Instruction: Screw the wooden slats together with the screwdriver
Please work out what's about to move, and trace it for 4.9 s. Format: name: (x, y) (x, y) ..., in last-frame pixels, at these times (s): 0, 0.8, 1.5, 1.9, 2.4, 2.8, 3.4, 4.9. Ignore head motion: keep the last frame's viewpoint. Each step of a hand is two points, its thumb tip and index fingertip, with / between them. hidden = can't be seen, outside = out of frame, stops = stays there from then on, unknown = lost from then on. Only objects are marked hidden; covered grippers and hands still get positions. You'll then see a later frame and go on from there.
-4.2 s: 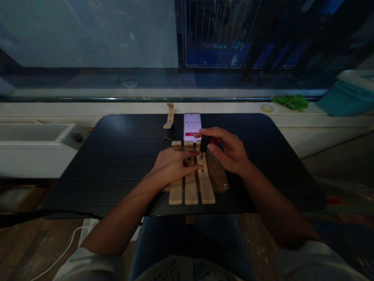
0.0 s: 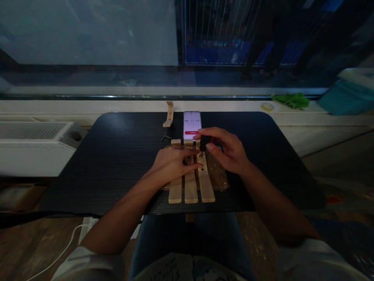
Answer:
right hand: (206, 148)/(196, 134) (203, 146)/(201, 134) (203, 149)/(202, 134) (206, 145)/(203, 131) (203, 146)/(205, 130) (203, 146)/(206, 130) (206, 143)/(204, 129) (206, 143)/(204, 127)

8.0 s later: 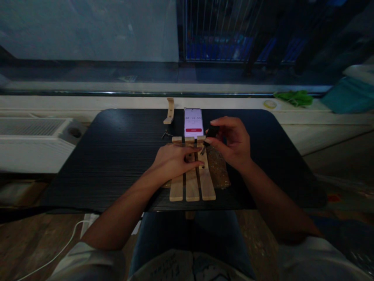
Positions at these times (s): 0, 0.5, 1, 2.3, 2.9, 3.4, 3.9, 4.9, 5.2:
right hand: (204, 141)/(210, 123) (210, 140)/(205, 125) (209, 140)/(204, 125) (203, 143)/(204, 127) (208, 141)/(203, 126) (206, 141)/(201, 128) (204, 141)/(200, 129) (210, 138)/(201, 124) (207, 137)/(201, 124)

